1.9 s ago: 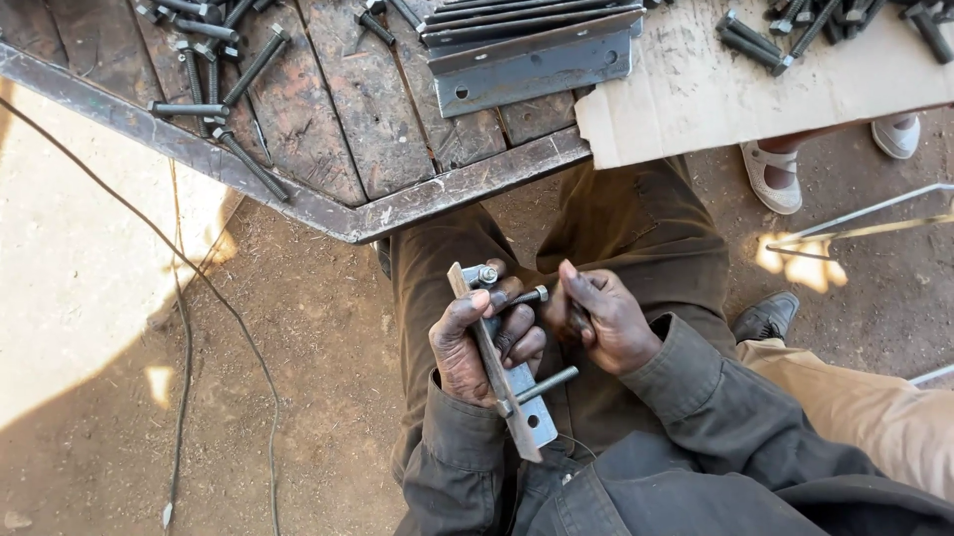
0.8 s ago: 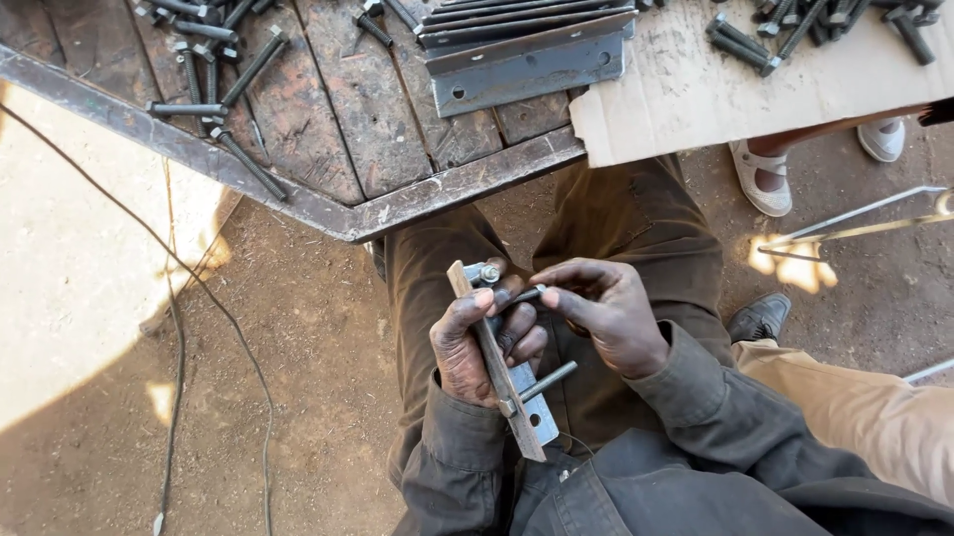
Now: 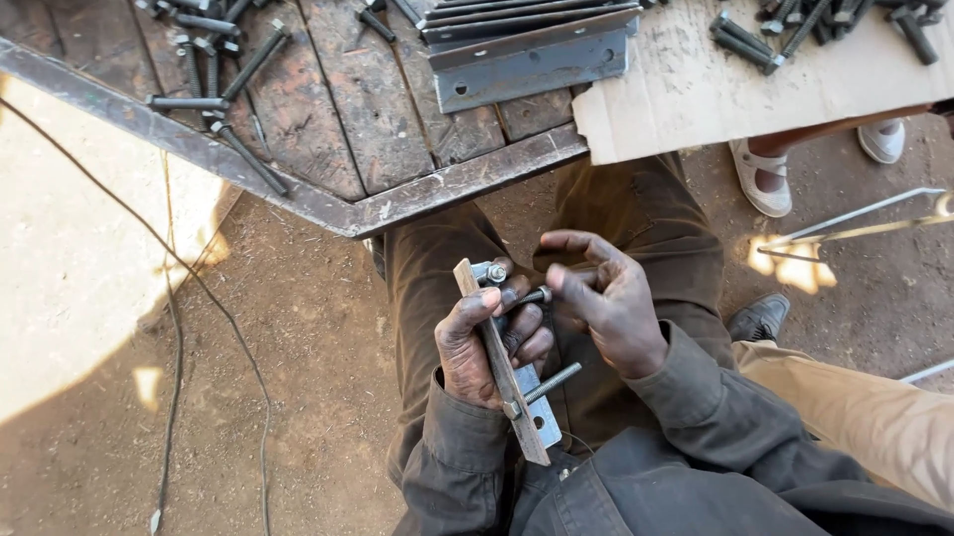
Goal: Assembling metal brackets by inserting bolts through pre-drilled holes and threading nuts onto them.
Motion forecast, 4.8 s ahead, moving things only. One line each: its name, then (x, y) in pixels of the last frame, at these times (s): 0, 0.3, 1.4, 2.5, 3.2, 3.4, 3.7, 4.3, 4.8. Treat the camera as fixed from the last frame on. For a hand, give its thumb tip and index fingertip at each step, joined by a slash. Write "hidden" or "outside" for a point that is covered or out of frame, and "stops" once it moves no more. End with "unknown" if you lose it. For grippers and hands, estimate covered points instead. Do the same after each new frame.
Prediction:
steel angle bracket: (507, 362) (506, 362) (453, 303) (475, 309) (491, 293) (498, 294) (503, 292) (516, 291) (516, 293)
long hex bolt: hidden hidden (526, 362) (554, 356) (522, 318) (531, 313) (538, 300) (557, 316) (560, 316)
hex nut: (544, 295) (543, 294) hidden (429, 249) (512, 227) (519, 225) (525, 224) (547, 220) (549, 223)
hex nut: hidden hidden hidden hidden (599, 295) (589, 298) (584, 301) stops
left hand: (497, 298)/(488, 304) (497, 299)/(489, 299) (428, 287)/(367, 278) (498, 277)/(439, 262) (485, 295)/(479, 269) (495, 298)/(487, 265) (522, 308)/(495, 263) (552, 312)/(511, 259) (552, 312)/(510, 260)
right hand: (554, 271)/(548, 241) (558, 270)/(546, 246) (521, 376)/(528, 394) (512, 363)/(524, 324) (602, 294)/(583, 274) (590, 302)/(583, 289) (573, 314)/(588, 303) (579, 298)/(583, 306) (584, 294)/(584, 291)

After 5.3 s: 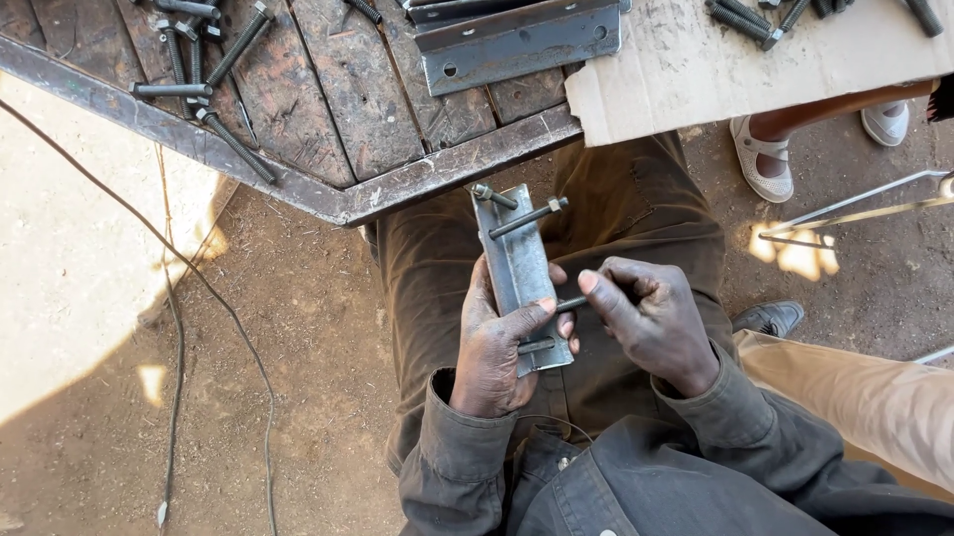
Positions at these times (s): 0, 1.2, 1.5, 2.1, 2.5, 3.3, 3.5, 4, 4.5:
steel angle bracket: (520, 278) (513, 279) (515, 280) (504, 268) (495, 267) (492, 267) (487, 268) (478, 270) (475, 274)
long hex bolt: (565, 305) (559, 302) (558, 304) (535, 288) (536, 286) (536, 284) (527, 286) hidden hidden
hex nut: (555, 204) (544, 205) (546, 207) (531, 221) (520, 230) (516, 229) (510, 232) (493, 232) (488, 237)
hex nut: (590, 298) (576, 296) (571, 300) (549, 286) (541, 287) (550, 278) (539, 283) (524, 283) (521, 282)
hex nut: hidden hidden hidden (609, 272) (577, 289) (556, 310) (551, 313) (541, 319) (541, 316)
left hand: (558, 302)/(516, 247) (552, 300)/(517, 262) (551, 302)/(516, 263) (514, 265)/(491, 234) (529, 280)/(496, 248) (530, 280)/(494, 249) (522, 284)/(486, 255) (519, 288)/(472, 260) (516, 288)/(470, 265)
right hand: (588, 266)/(588, 307) (612, 269)/(585, 302) (609, 263)/(585, 296) (610, 276)/(587, 251) (577, 296)/(556, 281) (549, 312)/(562, 311) (546, 322)/(559, 317) (539, 306)/(545, 319) (554, 304)/(550, 336)

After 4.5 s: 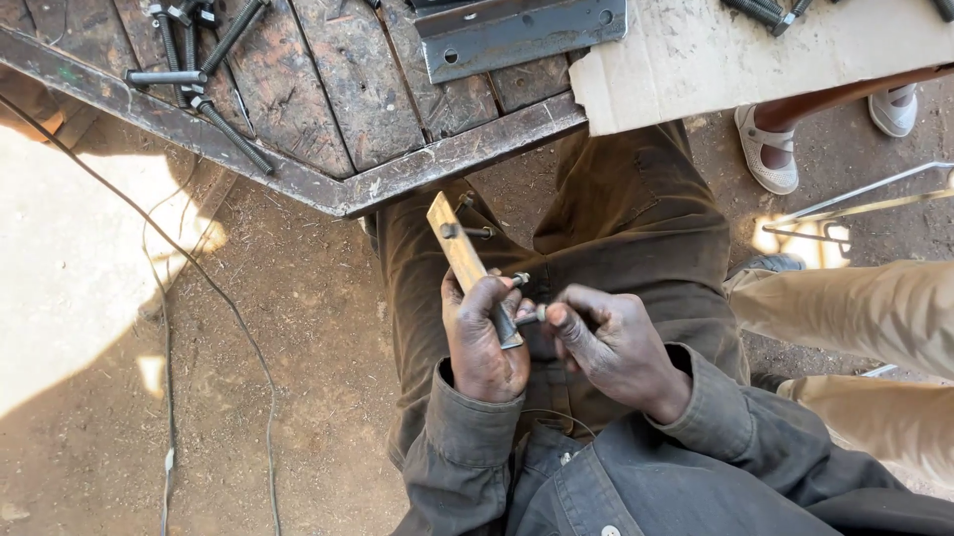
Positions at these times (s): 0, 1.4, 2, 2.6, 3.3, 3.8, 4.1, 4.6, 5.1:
steel angle bracket: (474, 270) (520, 312) outside outside outside stops
steel angle bracket: (525, 36) (525, 36) (525, 36) (525, 36) (489, 45) (478, 207) (516, 303) (536, 306) (528, 316)
short hex bolt: hidden hidden hidden hidden hidden hidden hidden (719, 31) (572, 256)
left hand: (515, 284)/(469, 261) (489, 332)/(495, 277) (494, 269)/(496, 263) (479, 272)/(483, 269) (499, 276)/(500, 274) (467, 264)/(473, 206) (497, 291)/(517, 309) (526, 303)/(531, 309) (510, 298)/(530, 292)
right hand: (554, 300)/(550, 333) (529, 326)/(540, 331) outside outside (525, 50)/outside (521, 230)/(527, 231) (681, 60)/(686, 41) (721, 39)/(757, 14) (592, 278)/(592, 264)

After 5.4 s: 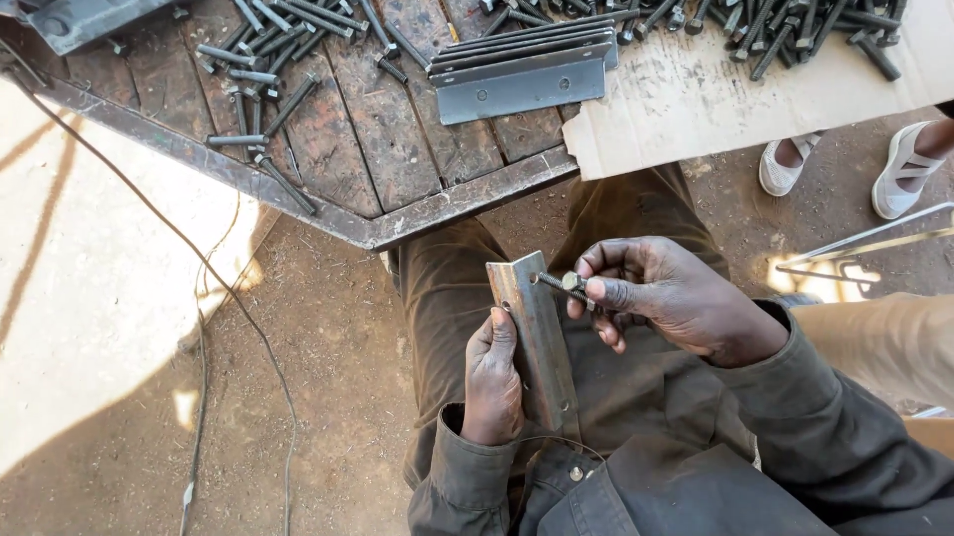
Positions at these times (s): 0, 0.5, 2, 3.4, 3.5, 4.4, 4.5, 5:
steel angle bracket: (534, 345) (540, 349) (487, 331) (490, 315) (495, 316) (528, 324) (524, 318) (521, 317)
short hex bolt: (560, 284) (551, 284) (452, 277) (463, 264) (470, 263) (482, 264) (484, 265) (491, 266)
short hex bolt: (593, 304) hidden (520, 358) (528, 358) (535, 358) hidden hidden hidden
long hex bolt: hidden hidden hidden hidden (299, 180) (495, 289) stops
long hex bolt: (286, 183) (286, 183) (286, 183) (286, 183) (285, 182) (502, 301) (516, 296) (544, 339)
left hand: (499, 311)/(538, 304) (514, 296)/(541, 330) (444, 301)/(476, 316) (448, 298)/(475, 281) (455, 297)/(483, 283) (516, 301)/(492, 272) (511, 299)/(486, 273) (509, 300)/(489, 281)
right hand: (582, 288)/(582, 287) (561, 277)/(556, 282) (515, 365)/(508, 340) (349, 124)/(332, 130) (280, 167)/(296, 156) (509, 298)/(475, 265) (519, 311)/(485, 268) (579, 351)/(572, 353)

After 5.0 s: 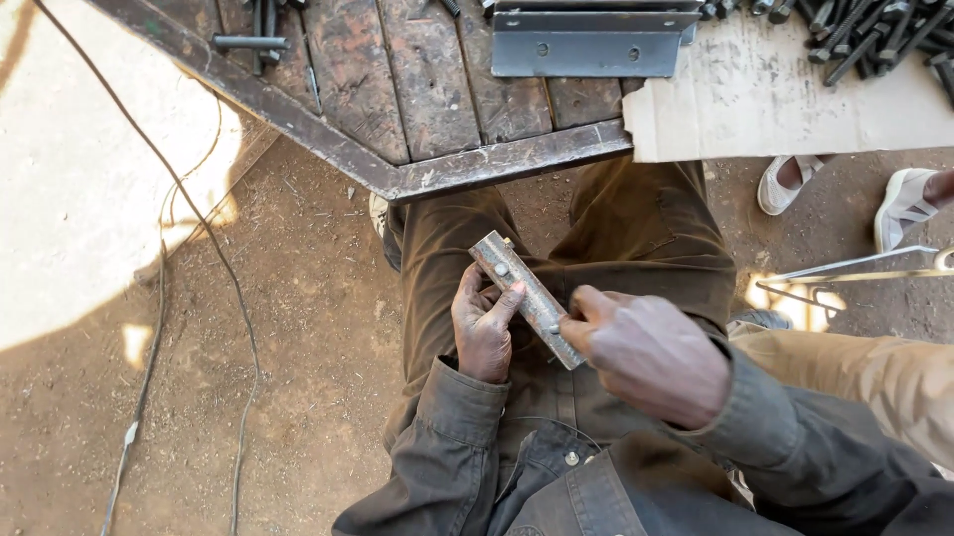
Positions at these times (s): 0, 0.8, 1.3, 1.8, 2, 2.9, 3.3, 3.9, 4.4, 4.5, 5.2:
steel angle bracket: (529, 301) (536, 297) (535, 297) (536, 299) (532, 298) (537, 298) (532, 297) (534, 296) (508, 308) (506, 320) (500, 330)
short hex bolt: (507, 243) (510, 240) (508, 243) (508, 242) (504, 243) (511, 242) (505, 242) (511, 238) (503, 248) (499, 260) (484, 269)
short hex bolt: hidden (591, 326) (590, 325) (588, 326) (587, 324) (588, 326) (584, 323) (584, 326) (542, 363) (537, 379) (525, 393)
long hex bolt: (501, 270) (503, 268) (502, 268) (501, 268) (497, 269) (503, 265) (498, 266) (503, 264) (517, 269) (520, 270) (520, 280)
long hex bolt: (558, 328) (557, 327) (557, 325) (556, 326) (553, 326) (556, 326) (552, 324) (553, 326) (506, 348) (524, 346) (539, 350)
handful of hex nuts: hidden hidden hidden hidden hidden hidden hidden hidden outside (752, 78) hidden
left hand: (521, 281)/(501, 258) (523, 280)/(509, 255) (521, 280)/(508, 259) (521, 280)/(508, 260) (517, 281)/(504, 260) (524, 279)/(510, 259) (517, 279)/(505, 259) (521, 272)/(504, 253) (464, 256)/(490, 263) (459, 255)/(489, 267) (464, 265)/(496, 272)
right hand: (593, 344)/(585, 346) (774, 44)/(794, 26) outside/(815, 5) outside outside outside outside unknown

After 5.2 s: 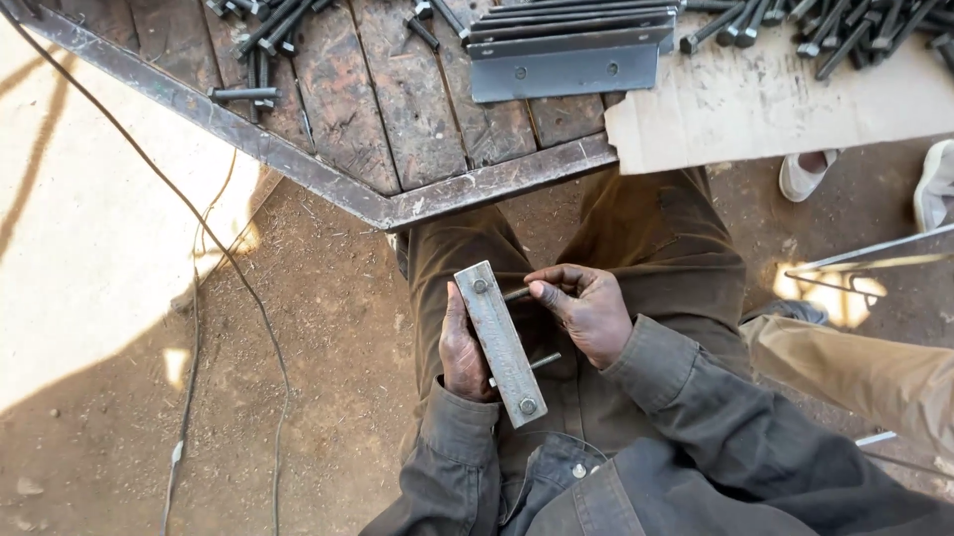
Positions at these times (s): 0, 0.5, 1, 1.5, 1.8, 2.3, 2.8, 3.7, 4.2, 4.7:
steel angle bracket: (499, 344) (504, 349) (500, 344) (497, 346) (503, 349) (489, 344) (487, 343) (491, 341) (515, 318) (490, 310)
short hex bolt: (480, 284) (488, 293) (480, 288) (476, 289) (488, 293) (464, 286) (461, 285) (466, 283) (507, 258) (463, 255)
short hex bolt: (526, 405) (529, 412) (529, 403) (524, 408) (526, 414) (515, 405) (510, 407) (515, 404) (549, 369) (518, 362)
long hex bolt: (516, 293) (524, 304) (517, 298) (516, 302) (523, 307) (511, 299) (508, 299) (508, 298) (486, 285) (499, 268)
long hex bolt: (540, 362) (545, 367) (544, 359) (541, 363) (543, 368) (536, 361) (535, 362) (537, 360) (511, 357) (537, 328)
hex nut: (534, 287) (534, 291) (535, 294) (537, 298) (541, 303) (528, 294) (523, 296) (518, 296) (513, 282) (506, 265)
handful of hex nuts: hidden hidden (572, 305) (575, 306) hidden hidden hidden (563, 317) (598, 316) (579, 320)
left hand: (460, 282)/(491, 287) (462, 293)/(492, 300) (453, 285)/(481, 300) (452, 294)/(484, 318) (460, 287)/(485, 307) (443, 288)/(476, 319) (443, 288)/(476, 318) (444, 285)/(480, 317) (492, 286)/(495, 278) (481, 280)/(480, 287)
right hand: (526, 282)/(524, 278) (534, 273)/(538, 311) (527, 299)/(527, 290) (525, 303)/(534, 296) (533, 285)/(544, 326) (545, 276)/(526, 295) (544, 277)/(529, 297) (548, 270)/(535, 302) (597, 272)/(568, 277) (560, 310)/(547, 303)

